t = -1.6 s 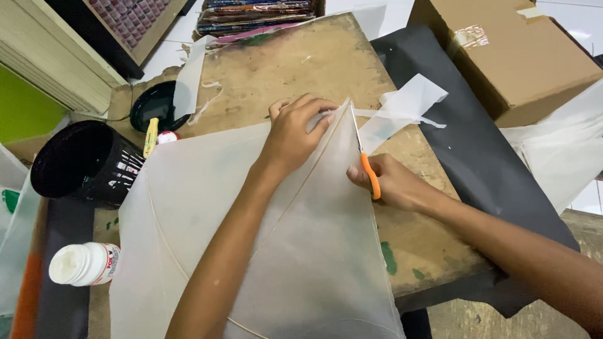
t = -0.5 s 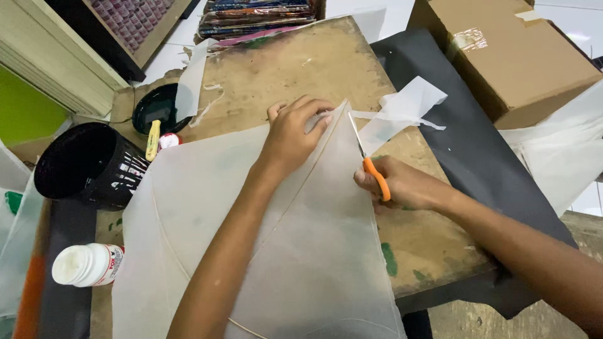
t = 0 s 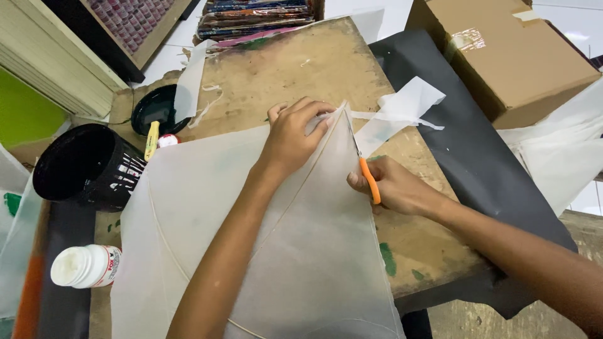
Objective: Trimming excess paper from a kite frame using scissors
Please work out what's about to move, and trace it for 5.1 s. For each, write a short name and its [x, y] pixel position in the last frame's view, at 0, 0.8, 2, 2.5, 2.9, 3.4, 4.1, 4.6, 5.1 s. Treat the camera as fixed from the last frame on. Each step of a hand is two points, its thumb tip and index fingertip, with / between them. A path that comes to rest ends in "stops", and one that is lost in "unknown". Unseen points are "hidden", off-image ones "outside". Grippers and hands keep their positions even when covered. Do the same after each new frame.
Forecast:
orange-handled scissors: [362, 160] [364, 160] [551, 92] [517, 152] [549, 188] [492, 195] [408, 208] [328, 231] [330, 220]
white paper kite with bamboo frame: [263, 242] [264, 242] [309, 203] [307, 207] [347, 191] [342, 182] [337, 153] stops
left hand: [329, 121]/[336, 111] [331, 122]/[338, 113] [451, 138]/[447, 140] [351, 212]/[318, 169] [377, 223]/[382, 166] [378, 208]/[342, 160] [329, 212]/[310, 161] [298, 188]/[283, 143] [289, 188]/[270, 154]
right hand: [344, 180]/[370, 198] [346, 176]/[374, 196] [528, 97]/[498, 80] [487, 169]/[467, 173] [548, 227]/[478, 188] [494, 235]/[438, 199] [408, 250]/[365, 217] [327, 270]/[296, 237] [317, 258]/[294, 215]

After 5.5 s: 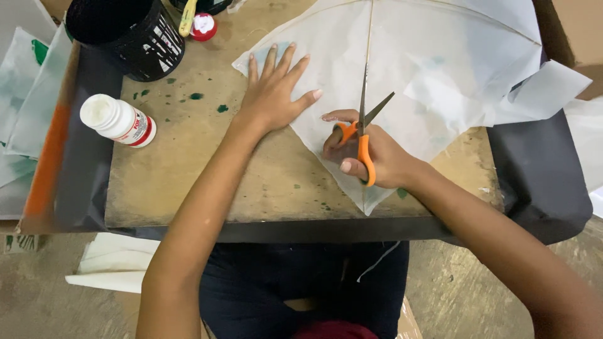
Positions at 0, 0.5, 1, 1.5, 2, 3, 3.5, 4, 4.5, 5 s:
orange-handled scissors: [361, 131] [407, 92] [442, 54] [405, 65] [495, 1] [498, 3] [496, 6] [438, 60] [439, 84] [452, 59]
white paper kite with bamboo frame: [377, 71] [379, 68] [376, 70] [376, 71] [358, 76] [330, 80] [319, 88] [325, 68] [334, 34] [340, 24]
left hand: [320, 92]/[308, 56] [319, 98]/[307, 59] [310, 110]/[299, 71] [345, 64]/[327, 23] [319, 74]/[305, 37] [358, 144]/[366, 94] [362, 139]/[349, 81] [337, 99]/[334, 62] [325, 79]/[324, 29] [360, 109]/[342, 65]
right hand: [342, 168]/[321, 122] [390, 125]/[363, 83] [404, 86]/[402, 50] [374, 98]/[372, 60] [446, 39]/[448, 1] [453, 27]/[455, 7] [449, 27]/[455, 16] [413, 92]/[414, 83] [427, 127]/[432, 112] [430, 100]/[437, 92]

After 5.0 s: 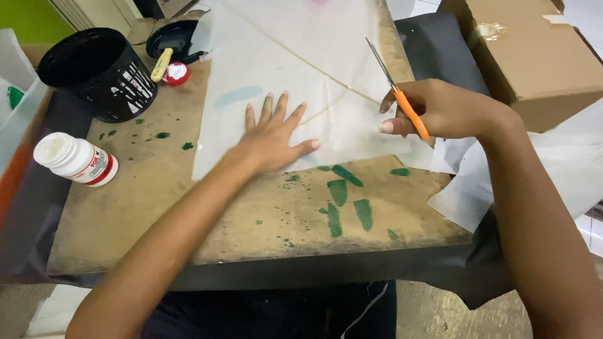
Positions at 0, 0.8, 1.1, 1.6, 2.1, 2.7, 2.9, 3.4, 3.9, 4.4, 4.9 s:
orange-handled scissors: [397, 92] [371, 140] [354, 163] [360, 187] [357, 173] [357, 180] [351, 172] [349, 168] stops
white paper kite with bamboo frame: [297, 66] [321, 71] [313, 72] [311, 74] [308, 70] [311, 73] [311, 71] [308, 72] [310, 75] stops
left hand: [321, 142]/[304, 103] [294, 161]/[293, 106] [316, 160]/[319, 120] [310, 194]/[306, 144] [299, 171]/[289, 173] [305, 181]/[300, 174] [305, 173]/[298, 178] [310, 160]/[298, 181] [316, 169]/[300, 181] stops
right hand: [380, 129]/[390, 123] [388, 168]/[364, 178] [373, 177]/[356, 202] [375, 191]/[390, 233] [360, 171]/[374, 208] [361, 182]/[375, 214] [353, 167]/[375, 204] [351, 167]/[372, 201] [349, 171]/[377, 198] [349, 178]/[379, 195] [351, 180]/[391, 181]

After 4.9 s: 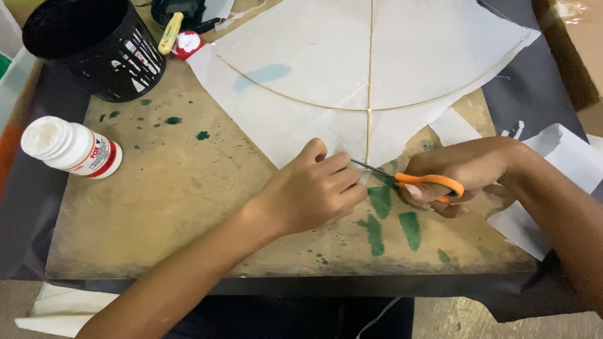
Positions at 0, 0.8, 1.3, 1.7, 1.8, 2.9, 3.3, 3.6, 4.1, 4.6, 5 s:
orange-handled scissors: [399, 178] [400, 185] [398, 186] [396, 187] [396, 185] [392, 182] [387, 184] [380, 185] stops
left hand: [359, 176]/[338, 194] [354, 176]/[336, 198] [358, 182]/[338, 197] [358, 179]/[339, 197] [358, 178]/[337, 197] [345, 175]/[338, 198] [341, 172]/[336, 199] [342, 178]/[332, 200] [342, 186]/[335, 195] [344, 193]/[336, 196] [325, 208]/[319, 181]
right hand: [405, 196]/[449, 197] [407, 216]/[439, 207] [403, 212]/[436, 207] [399, 215]/[441, 203] [398, 211]/[438, 211] [393, 192]/[435, 206] [388, 208]/[443, 205] [376, 199]/[414, 216] [376, 205]/[412, 221] [375, 207]/[414, 222] [366, 191]/[408, 222]

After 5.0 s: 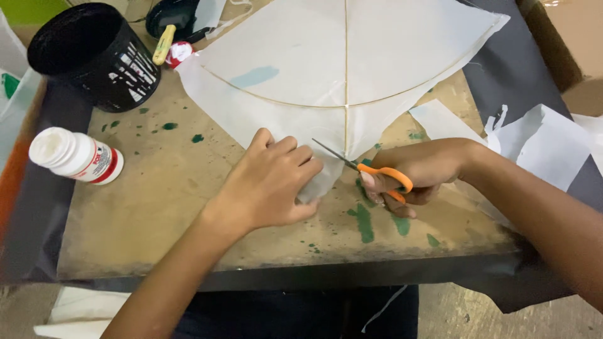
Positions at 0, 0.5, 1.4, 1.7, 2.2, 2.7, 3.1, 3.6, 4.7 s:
orange-handled scissors: [362, 169] [324, 192] [286, 197] [286, 197] [285, 196] [284, 196] [286, 192] [286, 193] [281, 200]
white paper kite with bamboo frame: [341, 59] [330, 72] [310, 90] [305, 87] [304, 84] [304, 87] [305, 93] [304, 102] [292, 95]
left hand: [315, 200]/[308, 175] [266, 207]/[264, 202] [245, 192]/[244, 194] [251, 200]/[246, 199] [254, 188]/[257, 189] [256, 192]/[258, 199] [256, 191]/[256, 197] [254, 190]/[256, 193] [259, 197]/[257, 201]
right hand: [349, 180]/[393, 208] [308, 203]/[339, 240] [266, 201]/[302, 239] [270, 213]/[309, 245] [263, 202]/[301, 240] [259, 201]/[299, 240] [262, 197]/[297, 232] [264, 192]/[303, 233] [258, 208]/[315, 243]

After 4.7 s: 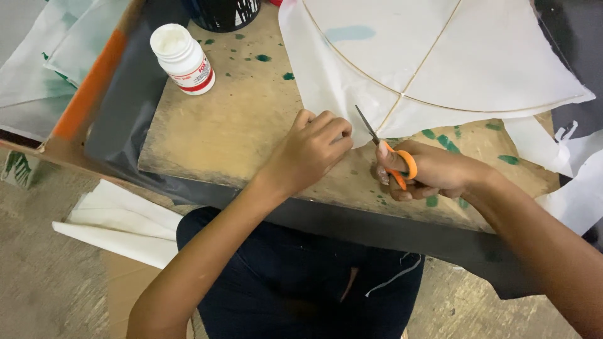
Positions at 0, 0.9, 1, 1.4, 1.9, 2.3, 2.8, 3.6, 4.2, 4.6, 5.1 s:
orange-handled scissors: [382, 145] [379, 147] [379, 148] [375, 141] [375, 142] [373, 137] [372, 136] [373, 138] [371, 136] [381, 145] [401, 135]
left hand: [349, 140]/[345, 144] [345, 141]/[345, 146] [348, 141]/[346, 143] [349, 140]/[347, 146] [350, 141]/[345, 150] [351, 141]/[347, 148] [350, 139]/[347, 146] [349, 141]/[344, 147] [350, 142]/[343, 148] [351, 143]/[347, 146] [340, 122]/[338, 126]
right hand: [364, 145]/[396, 191] [361, 158]/[390, 190] [360, 162]/[392, 193] [359, 143]/[381, 183] [356, 154]/[384, 183] [355, 146]/[381, 178] [352, 147]/[381, 175] [356, 152]/[384, 177] [355, 152]/[385, 176] [366, 151]/[394, 190] [398, 117]/[431, 179]

